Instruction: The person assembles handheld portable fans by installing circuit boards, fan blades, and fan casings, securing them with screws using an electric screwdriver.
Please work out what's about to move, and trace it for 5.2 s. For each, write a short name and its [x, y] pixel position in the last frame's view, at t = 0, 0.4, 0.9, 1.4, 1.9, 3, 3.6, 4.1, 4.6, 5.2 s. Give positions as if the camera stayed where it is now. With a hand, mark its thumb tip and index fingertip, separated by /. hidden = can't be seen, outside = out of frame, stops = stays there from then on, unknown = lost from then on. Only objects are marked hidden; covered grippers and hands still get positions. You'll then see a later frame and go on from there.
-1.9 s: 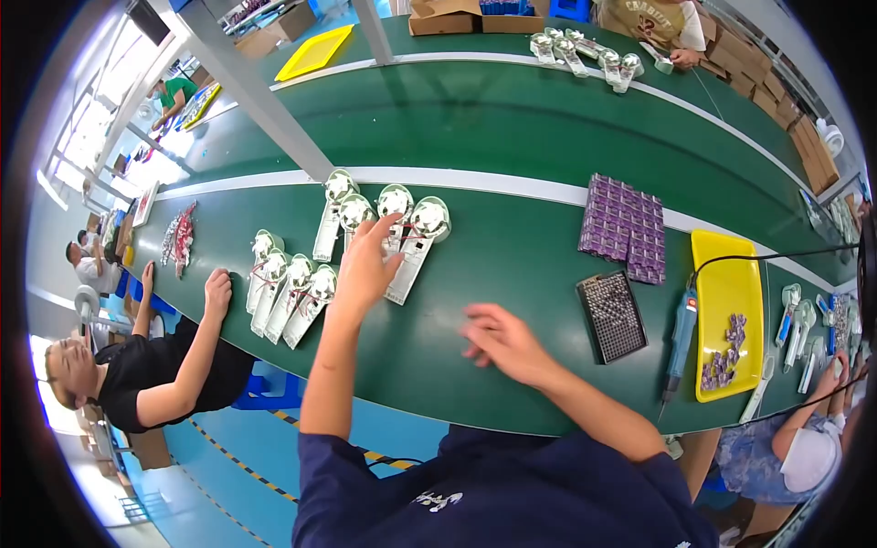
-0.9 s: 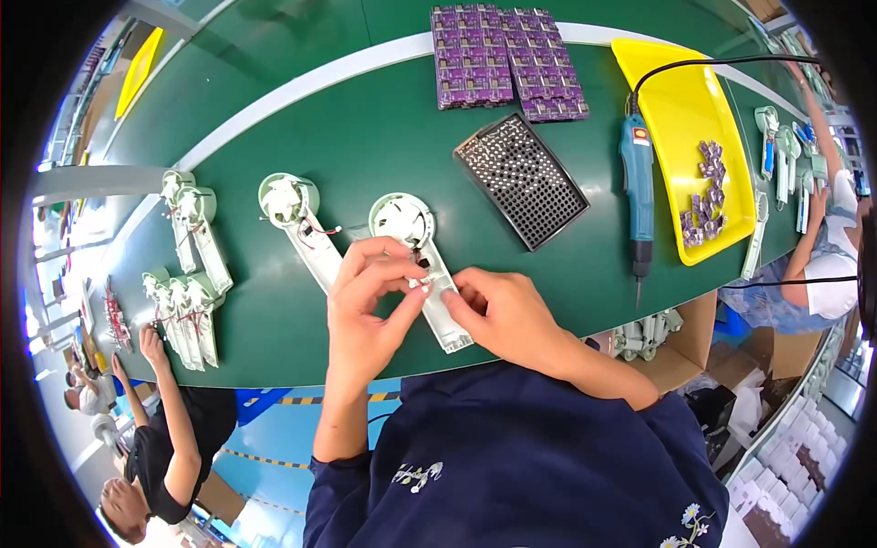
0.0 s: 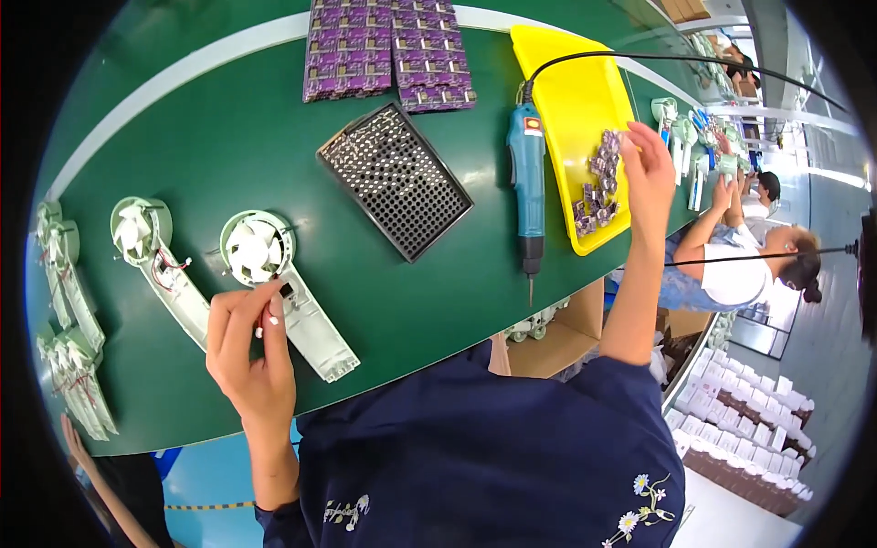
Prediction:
teal electric screwdriver: [528, 185] [528, 185] [528, 185] [528, 185] [528, 185] [536, 173] [596, 156] [573, 175] [466, 367] [391, 432]
small purple circuit board: hidden [364, 303] [313, 290] [309, 291] [315, 288] [303, 294] [307, 292] [307, 292] [312, 285] [313, 287]
left hand: [269, 307]/[272, 289] [277, 294]/[278, 285] [276, 293]/[278, 282] [275, 291]/[277, 283] [279, 291]/[280, 280] [299, 308]/[285, 298] [302, 307]/[291, 300] [303, 306]/[291, 298] [306, 303]/[295, 291] [311, 304]/[298, 295]
right hand: [620, 143]/[621, 129] [381, 308]/[364, 264] [332, 302]/[314, 271] [340, 297]/[315, 272] [346, 292]/[323, 270] [529, 186]/[538, 166] [633, 258]/[598, 91] [592, 289]/[572, 97] [553, 495]/[578, 322] [447, 509]/[345, 414]

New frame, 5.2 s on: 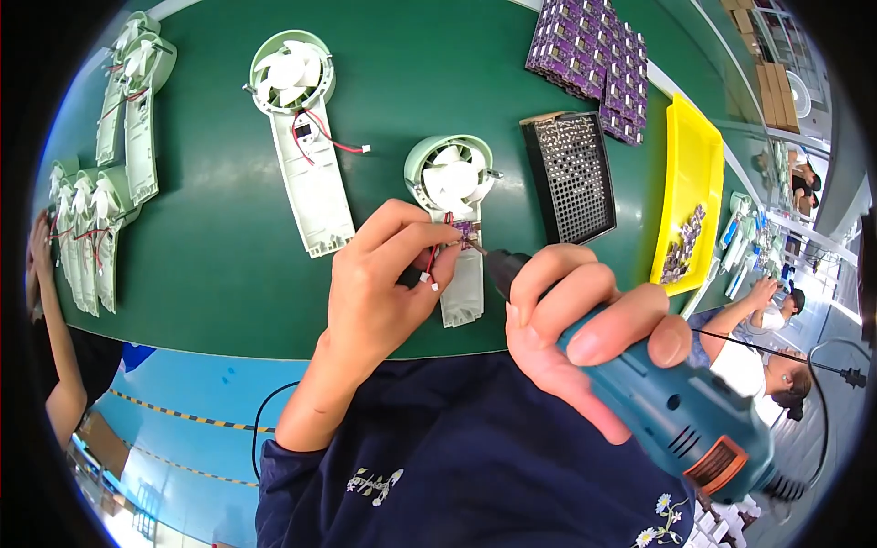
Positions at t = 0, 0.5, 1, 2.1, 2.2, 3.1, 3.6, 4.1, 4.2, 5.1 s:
pale green handheld fan casing: [455, 219] [473, 223] [528, 229] [275, 337] hidden hidden hidden hidden hidden hidden
pale green handheld fan casing: [143, 112] [143, 112] [143, 112] [143, 112] [143, 112] [143, 112] [143, 112] [154, 159] [169, 190] [463, 272]
teal electric screwdriver: [644, 377] [668, 227] [647, 231] stops
small purple circuit board: [463, 233] [463, 229] [488, 235] [379, 196] [279, 190] hidden hidden hidden hidden hidden
left hand: [447, 248]/[448, 235] [449, 242]/[450, 230] [474, 257]/[478, 241] [349, 248]/[329, 210] [243, 233]/[237, 202] unknown
right hand: [602, 467]/[681, 345] [678, 218]/[671, 206] [482, 279]/[464, 251] [381, 258]/[381, 215] [349, 285]/[340, 229] [441, 241]/[430, 211] [364, 277]/[342, 246] [201, 250]/[252, 153] [215, 274]/[241, 176] [688, 256]/[691, 244]

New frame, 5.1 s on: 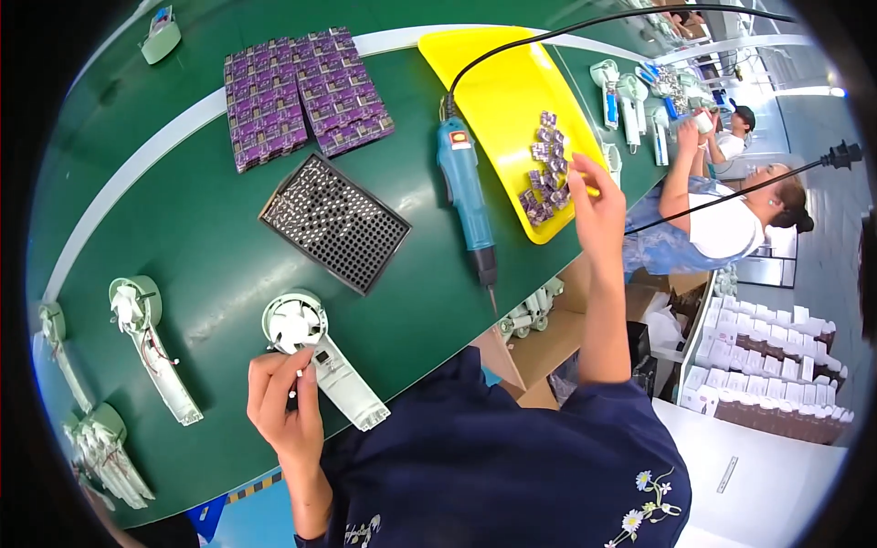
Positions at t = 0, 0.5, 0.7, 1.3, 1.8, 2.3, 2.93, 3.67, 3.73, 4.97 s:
pale green handheld fan casing: [322, 356] [314, 360] [313, 363] [319, 351] [323, 348] [324, 348] [325, 346] [324, 345] [329, 343] [327, 322]
small purple circuit board: hidden hidden [389, 330] [407, 433] [433, 452] [389, 355] [338, 355] [340, 358] [347, 357] hidden
left hand: [309, 370]/[304, 354] [296, 372]/[297, 355] [295, 366]/[295, 351] [294, 352]/[293, 336] [306, 352]/[301, 333] [313, 354]/[308, 336] [307, 353]/[303, 334] [311, 357]/[307, 340] [318, 362]/[313, 346] [351, 364]/[338, 339]
right hand: [567, 176]/[566, 161] [546, 160]/[548, 151] [503, 186]/[501, 176] [436, 414]/[420, 400] [438, 457]/[423, 451] [399, 375]/[366, 327] [357, 361]/[329, 344] [359, 359]/[335, 347] [361, 359]/[339, 346] [372, 331]/[351, 317]

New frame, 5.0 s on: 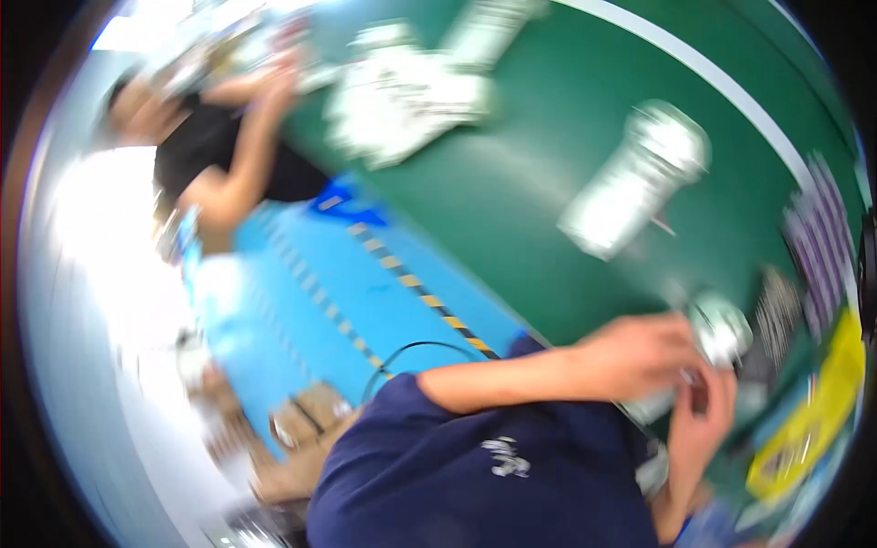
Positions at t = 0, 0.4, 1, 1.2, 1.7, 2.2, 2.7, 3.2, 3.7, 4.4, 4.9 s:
pale green handheld fan casing: [699, 349] [689, 365] [692, 355] [687, 353] [687, 351] [686, 349] [693, 351] [690, 351] [695, 346] [708, 356] [704, 329]
teal electric screwdriver: hidden hidden [790, 432] [821, 459] [827, 431] [821, 445] [726, 494] [715, 498] [785, 436] [774, 413] [774, 413]
small purple circuit board: hidden hidden [673, 360] [669, 360] [669, 359] [668, 357] [679, 363] [678, 362] [681, 356] [696, 368] [694, 338]
left hand: [667, 379]/[692, 364] [692, 362]/[694, 359] [659, 358]/[671, 353] [656, 356]/[668, 352] [655, 357]/[668, 352] [656, 358]/[667, 351] [661, 359]/[676, 354] [659, 360]/[675, 355] [669, 358]/[679, 350] [679, 370]/[696, 358] [675, 342]/[686, 330]

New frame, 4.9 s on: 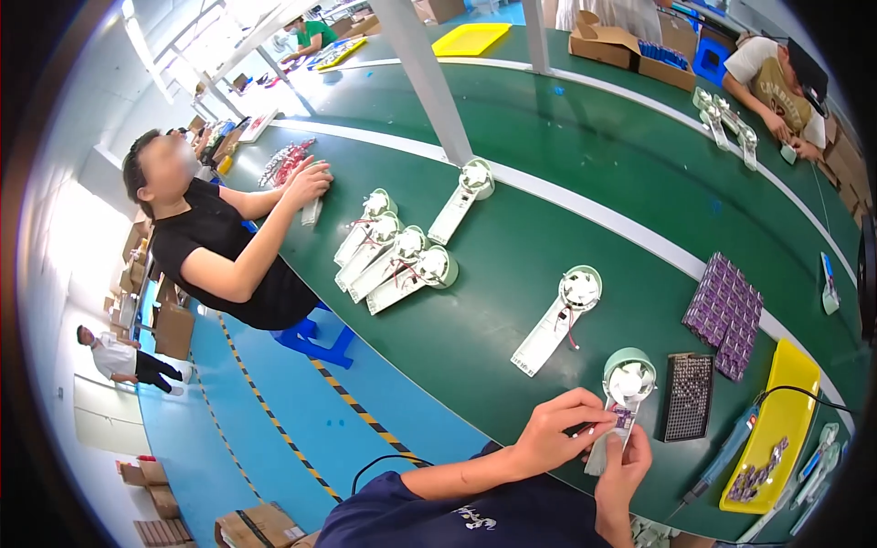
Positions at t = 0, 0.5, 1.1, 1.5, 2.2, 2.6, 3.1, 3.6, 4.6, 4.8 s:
pale green handheld fan casing: [621, 406] [582, 375] [529, 323] [395, 166] [413, 185] hidden hidden hidden hidden hidden
pale green handheld fan casing: [559, 318] [559, 318] [559, 318] [559, 318] [559, 318] [549, 314] [575, 399] [577, 412] stops
small purple circuit board: [621, 419] [591, 382] [539, 331] hidden hidden hidden hidden hidden hidden hidden
small purple circuit board: hidden hidden hidden hidden hidden hidden [776, 449] [731, 462] [582, 423] [580, 425]
left hand: [604, 425]/[610, 413] [575, 395]/[578, 380] [523, 345]/[522, 329] [393, 165]/[391, 164] [469, 235]/[485, 210] [539, 321]/[561, 316] [558, 386]/[565, 383] [559, 398]/[565, 395] [565, 402]/[565, 395] [566, 402]/[568, 396]
right hand: [612, 432]/[609, 422] [587, 400]/[584, 387] [549, 363]/[552, 333] [586, 396]/[580, 379] [584, 397]/[578, 380] [589, 413]/[586, 389] [774, 454]/[784, 444] [739, 460]/[740, 438] [579, 437]/[592, 413] [577, 438]/[588, 415]

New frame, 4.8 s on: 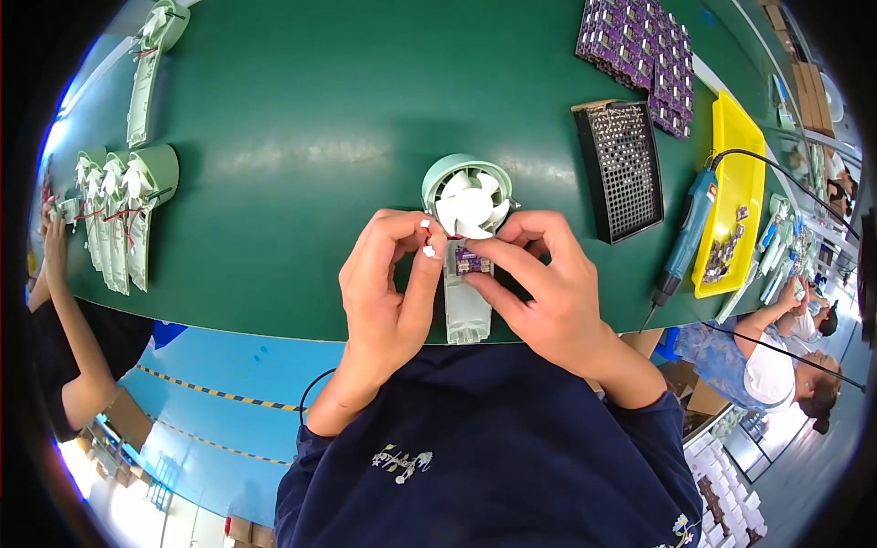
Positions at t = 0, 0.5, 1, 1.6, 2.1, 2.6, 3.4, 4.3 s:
pale green handheld fan casing: [467, 244] [472, 243] [477, 238] [493, 237] [494, 234] [495, 232] [469, 245] [462, 247]
teal electric screwdriver: [687, 233] [687, 233] [687, 233] [707, 235] [776, 253] [778, 248] [657, 397] [678, 341]
small purple circuit board: [473, 260] [472, 263] [471, 256] [454, 252] [452, 251] [450, 251] [476, 250] [483, 252]
left hand: [432, 239]/[429, 228] [434, 259]/[449, 250] [454, 268]/[460, 250] [440, 264]/[441, 253] unknown
right hand: [477, 277]/[478, 244] [475, 274]/[477, 243] [480, 270]/[478, 236] [715, 234]/[702, 216] [786, 313]/[804, 227] [784, 307]/[801, 215] [655, 501]/[777, 399] [716, 449]/[788, 281]

